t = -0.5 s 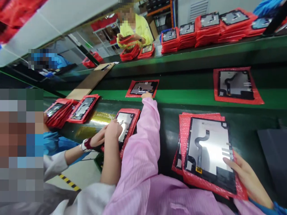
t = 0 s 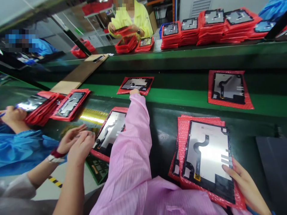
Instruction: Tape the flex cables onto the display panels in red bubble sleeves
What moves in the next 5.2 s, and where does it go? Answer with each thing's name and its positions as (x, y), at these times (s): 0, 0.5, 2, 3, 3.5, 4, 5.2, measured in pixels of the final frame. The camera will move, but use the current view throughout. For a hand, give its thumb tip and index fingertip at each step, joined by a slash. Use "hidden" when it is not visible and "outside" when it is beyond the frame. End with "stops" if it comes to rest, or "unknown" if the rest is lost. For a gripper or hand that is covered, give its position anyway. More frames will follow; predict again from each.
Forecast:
display panel in red bubble sleeve: hidden (142, 88) (148, 134) stops
display panel in red bubble sleeve: (228, 88) (228, 88) hidden hidden (197, 154) (198, 150) (198, 150)
strip of white tape: hidden hidden outside outside outside outside (195, 152)
right hand: (222, 164)/(218, 152) (222, 163)/(219, 150) (224, 164)/(219, 150) (221, 167)/(219, 153) (223, 174)/(219, 162) outside (198, 141)/(200, 146)

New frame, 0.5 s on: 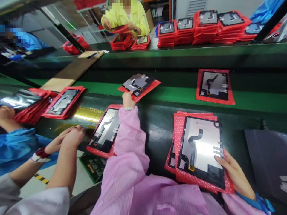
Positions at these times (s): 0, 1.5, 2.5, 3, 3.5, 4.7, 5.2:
display panel in red bubble sleeve: (139, 85) (145, 130) stops
display panel in red bubble sleeve: (215, 85) hidden hidden (192, 147) (193, 144) stops
strip of white tape: hidden outside outside outside outside (190, 144) (183, 144)
right hand: (214, 155)/(212, 143) (216, 155)/(212, 143) (213, 158)/(212, 146) (215, 163)/(212, 153) outside (193, 135)/(194, 139) (185, 134)/(185, 136)

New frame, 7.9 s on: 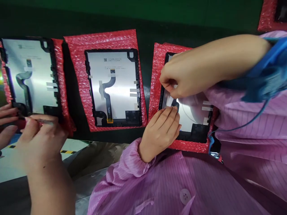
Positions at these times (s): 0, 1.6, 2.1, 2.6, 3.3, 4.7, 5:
display panel in red bubble sleeve: (278, 12) hidden hidden (202, 104) (189, 104) stops
strip of white tape: (170, 100) hidden (142, 49) (131, 90) (173, 108) (178, 98) (178, 99)

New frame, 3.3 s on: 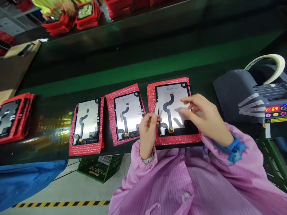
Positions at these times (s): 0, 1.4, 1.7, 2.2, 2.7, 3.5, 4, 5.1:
strip of white tape: (157, 110) (164, 107) (164, 109) hidden hidden hidden hidden hidden
strip of white tape: hidden hidden hidden hidden hidden hidden outside (172, 100)
left hand: (155, 114)/(158, 118) (169, 124)/(169, 122) (169, 124)/(169, 123) (168, 113)/(168, 107) (170, 110)/(170, 103) (171, 111)/(170, 103) (169, 110)/(170, 103) (169, 110)/(171, 101)
right hand: (179, 111)/(179, 105) (162, 104)/(164, 105) (163, 103)/(164, 101) (188, 112)/(188, 112) (232, 146)/(227, 155) outside outside (174, 97)/(174, 102)

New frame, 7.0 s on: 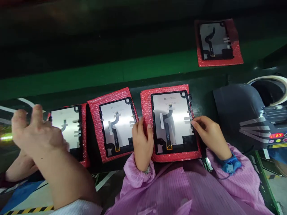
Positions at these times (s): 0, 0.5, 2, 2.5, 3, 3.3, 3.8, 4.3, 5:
display panel in red bubble sleeve: (173, 122) (168, 124) (185, 128) (185, 128) (185, 128) hidden hidden hidden hidden
display panel in red bubble sleeve: (216, 41) (216, 41) hidden (193, 39) (176, 115) (167, 125) (169, 123) stops
strip of white tape: hidden (271, 154) (271, 154) (271, 154) (271, 154) (271, 154) (277, 191) (157, 127) (157, 125)
left hand: (149, 125)/(145, 116) (152, 124)/(148, 123) unknown
right hand: (193, 120)/(192, 122) (187, 126)/(187, 127) (202, 104)/(196, 106) (204, 103)/(198, 104) (212, 132)/(201, 122) (217, 151)/(218, 144) outside/(277, 187) (155, 120)/(160, 122) (154, 120)/(158, 121)

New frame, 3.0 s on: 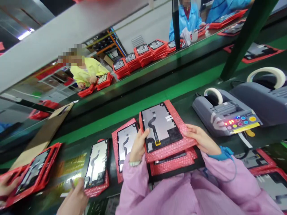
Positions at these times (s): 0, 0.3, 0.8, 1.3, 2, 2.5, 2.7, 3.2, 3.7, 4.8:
display panel in red bubble sleeve: (161, 127) (162, 138) (164, 136) stops
strip of white tape: (245, 140) (245, 140) (235, 164) (151, 138) stops
left hand: (150, 128)/(150, 126) (150, 144)/(148, 140) (150, 143)/(149, 137) (150, 146)/(146, 139) (155, 147)/(155, 141) (155, 147)/(156, 142) (155, 147)/(156, 142) (163, 140)/(160, 132) stops
right hand: (182, 130)/(179, 127) (199, 148)/(201, 143) (244, 159)/(238, 161) (150, 134)/(153, 134) (151, 135)/(154, 136) (153, 137)/(152, 131) (151, 124)/(150, 120) outside outside unknown

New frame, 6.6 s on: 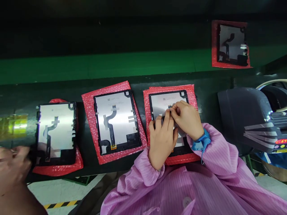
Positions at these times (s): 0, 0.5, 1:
left hand: (176, 128)/(172, 114) (156, 123)/(147, 113) (149, 124)/(144, 115)
right hand: (172, 109)/(173, 112) (193, 105)/(194, 108) (189, 113)/(188, 111)

